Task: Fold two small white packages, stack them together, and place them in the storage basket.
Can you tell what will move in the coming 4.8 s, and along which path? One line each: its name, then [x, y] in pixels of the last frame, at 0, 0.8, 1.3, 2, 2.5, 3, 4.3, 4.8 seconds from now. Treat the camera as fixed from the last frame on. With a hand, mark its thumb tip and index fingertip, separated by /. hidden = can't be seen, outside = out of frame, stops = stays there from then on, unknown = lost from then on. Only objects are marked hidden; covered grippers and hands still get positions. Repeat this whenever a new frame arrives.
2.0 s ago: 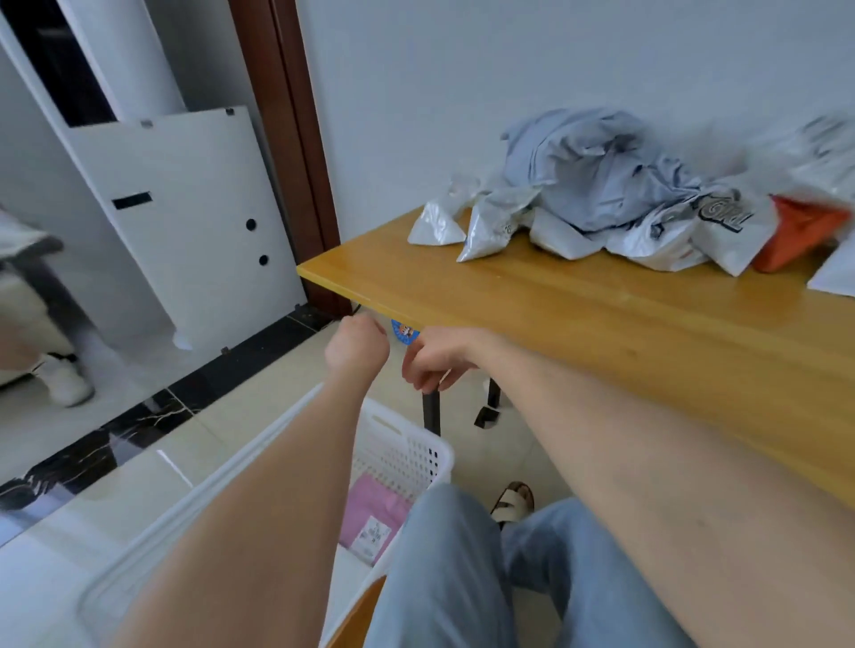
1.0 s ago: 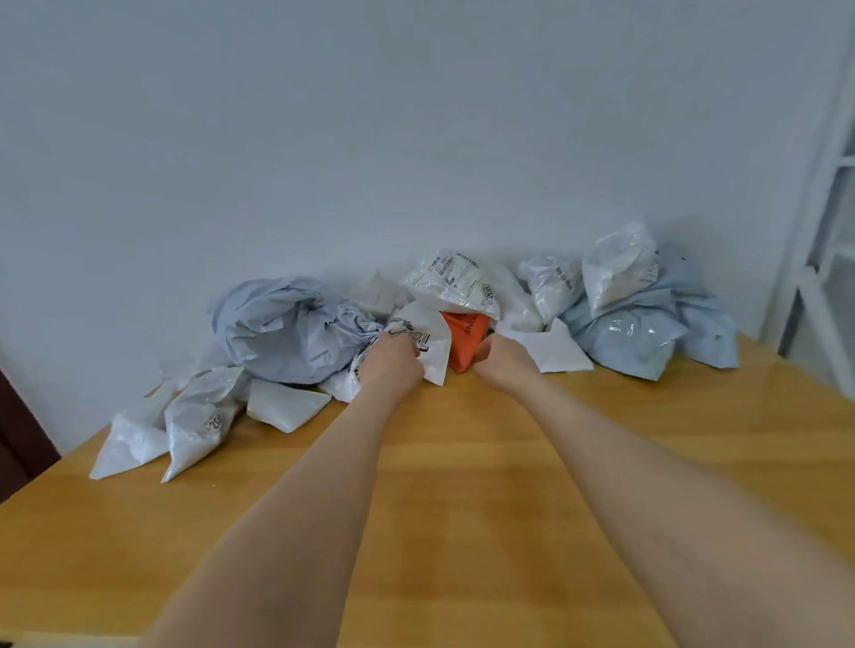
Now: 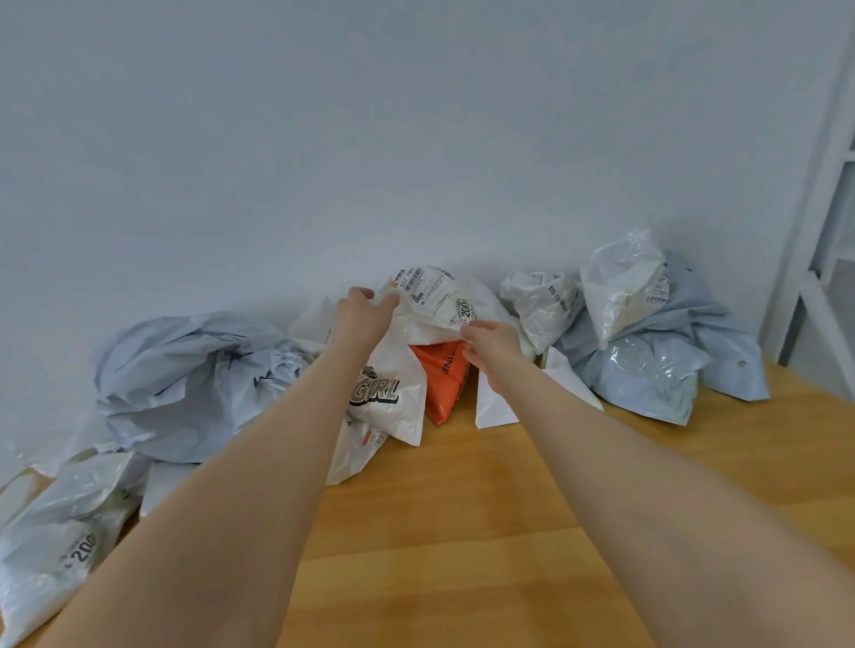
small white mailer with shipping label: [430, 302] [482, 395] [482, 476] [486, 482] [505, 471] [491, 511] [487, 531] [488, 529]
left hand: [393, 295]/[371, 295] [404, 397]/[408, 413] [396, 445]/[386, 494] [410, 428]/[391, 470] [409, 452]/[403, 503] [406, 507]/[385, 496] [478, 531]/[467, 482] [479, 534]/[466, 484]
right hand: [461, 337]/[462, 335] [563, 501]/[531, 448] [539, 422]/[540, 438] [568, 415]/[573, 427] [591, 409]/[592, 423] [558, 487]/[568, 490] [490, 508]/[488, 455] [500, 525]/[503, 470]

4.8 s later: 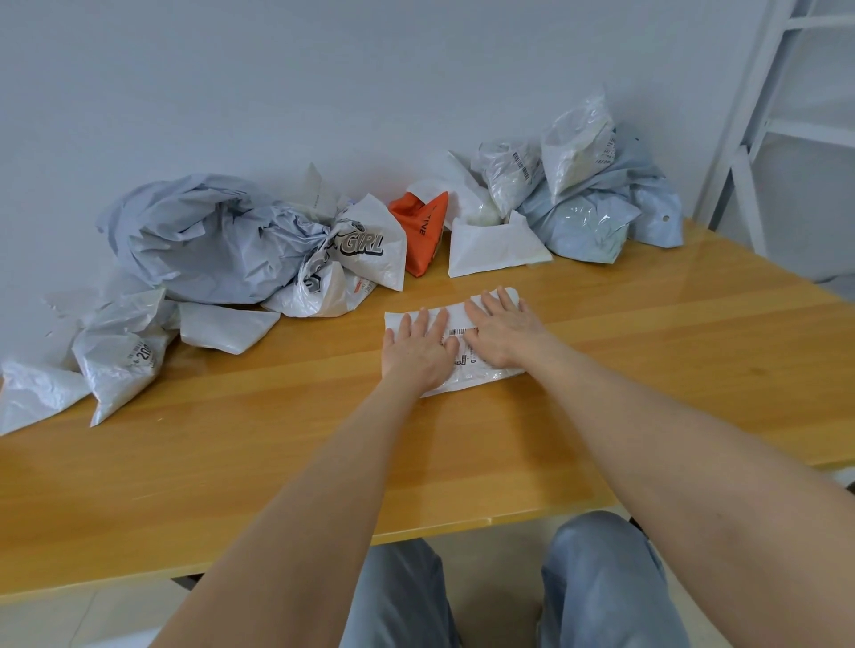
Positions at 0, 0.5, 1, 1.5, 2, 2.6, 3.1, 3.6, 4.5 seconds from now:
small white mailer with shipping label: [457, 343] [459, 344] [458, 346] [456, 346] [473, 339] [474, 341] [467, 339] stops
left hand: [450, 333]/[440, 306] [450, 336]/[441, 310] [449, 331]/[445, 302] [452, 333]/[445, 307] [463, 334]/[436, 332] [466, 324]/[453, 297] [460, 321]/[448, 296] [471, 339]/[449, 311] [463, 339]/[450, 311]
right hand: [465, 327]/[468, 295] [466, 330]/[470, 303] [465, 328]/[467, 298] [460, 329]/[466, 304] [485, 326]/[494, 303] [478, 301]/[479, 271] [470, 312]/[474, 287] [486, 301]/[493, 275] [468, 331]/[484, 304]

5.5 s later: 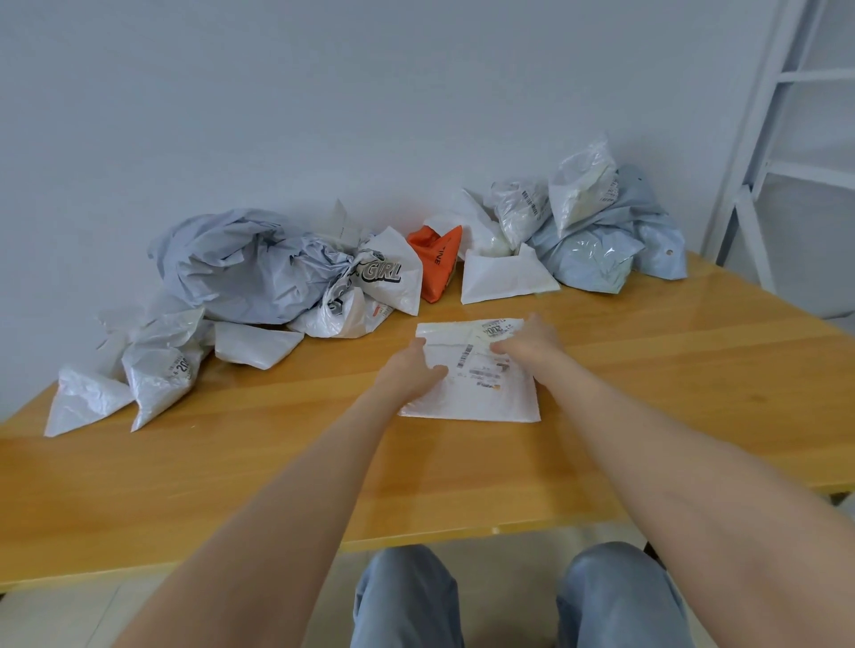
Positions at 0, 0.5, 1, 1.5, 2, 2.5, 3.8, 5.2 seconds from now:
small white mailer with shipping label: [472, 370] [358, 394] [312, 407] [293, 403] stops
white COOL GIRL printed mailer: [367, 283] [367, 283] [367, 283] [367, 283] [390, 271] [388, 260] [520, 286] [476, 346]
left hand: [443, 366]/[419, 337] [312, 362]/[325, 329] [265, 377]/[264, 358] [381, 288]/[381, 263] [378, 263]/[374, 247] [364, 253]/[358, 223] [468, 299]/[470, 319] [427, 321]/[429, 296]
right hand: [488, 346]/[527, 320] [424, 349]/[418, 346] [402, 340]/[410, 325] [421, 296]/[433, 288] [405, 286]/[426, 286] [424, 270]/[425, 259] [593, 304]/[588, 299] [577, 340]/[572, 334]

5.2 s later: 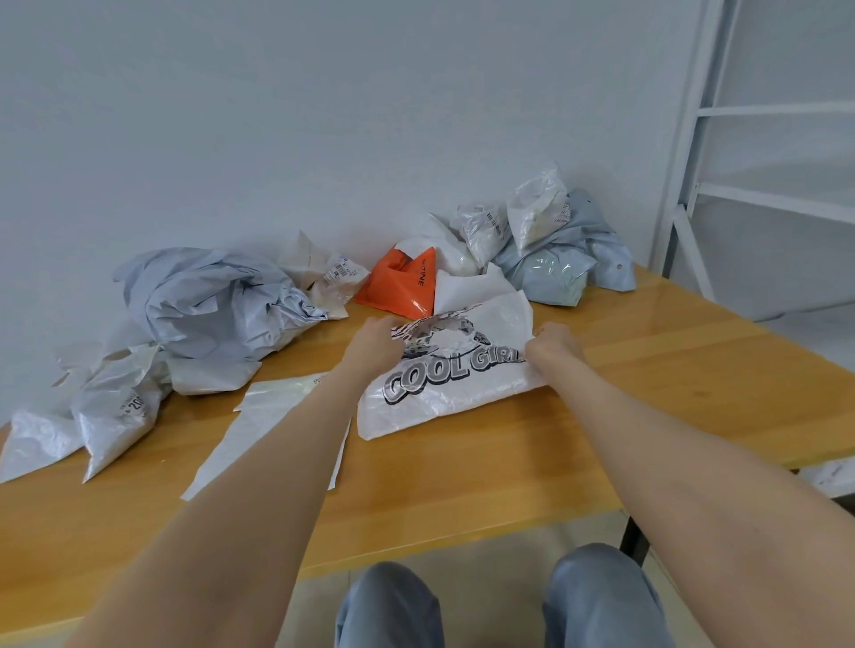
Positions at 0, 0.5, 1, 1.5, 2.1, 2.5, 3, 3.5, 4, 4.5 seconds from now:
white COOL GIRL printed mailer: [448, 361] [454, 366] [437, 385] [444, 382] [452, 390] [454, 381] stops
left hand: [399, 340]/[400, 316] [451, 323]/[428, 327] [421, 334]/[389, 321] [396, 357]/[388, 366] [430, 334]/[434, 322] [437, 345]/[431, 328] stops
right hand: [540, 350]/[536, 345] [543, 340]/[526, 332] [523, 334]/[515, 322] [504, 304]/[515, 289] [453, 335]/[461, 329] [455, 332]/[461, 319] [455, 335]/[465, 317] [457, 341]/[466, 327] stops

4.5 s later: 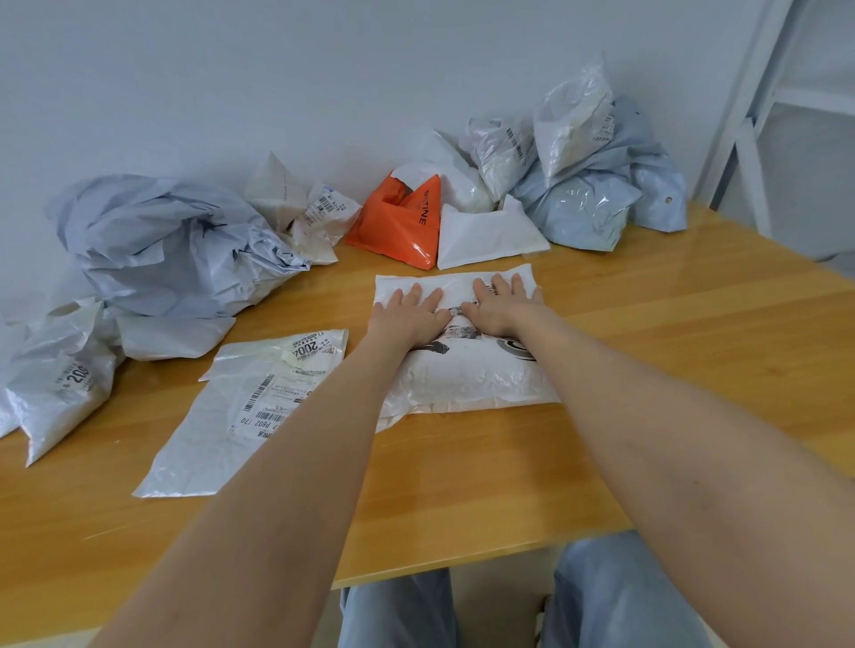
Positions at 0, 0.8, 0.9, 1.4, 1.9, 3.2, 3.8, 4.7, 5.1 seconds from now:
small white mailer with shipping label: [247, 413] [247, 413] [247, 413] [247, 413] [247, 413] [247, 413] [278, 436] [249, 433] [249, 433]
white COOL GIRL printed mailer: [458, 343] [465, 343] [464, 344] [457, 344] [457, 342] [480, 330] [475, 317] [467, 332] [465, 328]
left hand: [443, 307]/[435, 286] [429, 292]/[427, 279] [432, 291]/[429, 276] [456, 348]/[438, 312] [454, 350]/[439, 313] [466, 313]/[444, 307] [347, 343]/[338, 343] [460, 311]/[443, 283] [458, 313]/[442, 288]
right hand: [464, 301]/[479, 277] [481, 280]/[493, 274] [482, 286]/[496, 273] [476, 312]/[479, 283] [467, 342]/[469, 316] [497, 296]/[501, 269] [495, 300]/[510, 279] [472, 290]/[489, 274] [461, 294]/[478, 268]

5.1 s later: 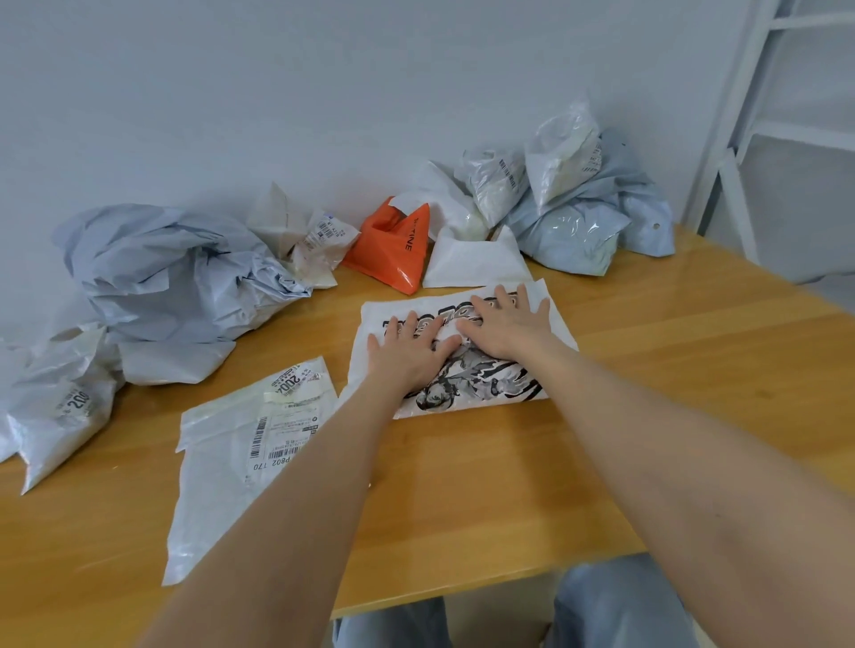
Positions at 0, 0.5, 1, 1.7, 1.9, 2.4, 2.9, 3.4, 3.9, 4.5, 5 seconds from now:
white COOL GIRL printed mailer: [461, 351] [461, 350] [460, 350] [462, 352] [463, 354] [463, 358] [464, 356] [463, 356] [470, 320] [443, 236] [450, 363]
left hand: [454, 336]/[438, 312] [455, 336]/[438, 314] [454, 336]/[437, 316] [452, 336]/[436, 317] [433, 327]/[435, 345] [442, 353]/[427, 324] [442, 352]/[426, 325] [449, 375]/[430, 332] [399, 311]/[412, 296] [327, 203]/[273, 160] [355, 367]/[358, 351]
right hand: [457, 318]/[474, 293] [458, 324]/[474, 301] [459, 325]/[475, 304] [481, 306]/[483, 305] [493, 307]/[507, 288] [459, 352]/[480, 319] [458, 351]/[481, 323] [458, 351]/[481, 322] [600, 306]/[579, 268] [540, 244]/[543, 245] [512, 315]/[530, 286]

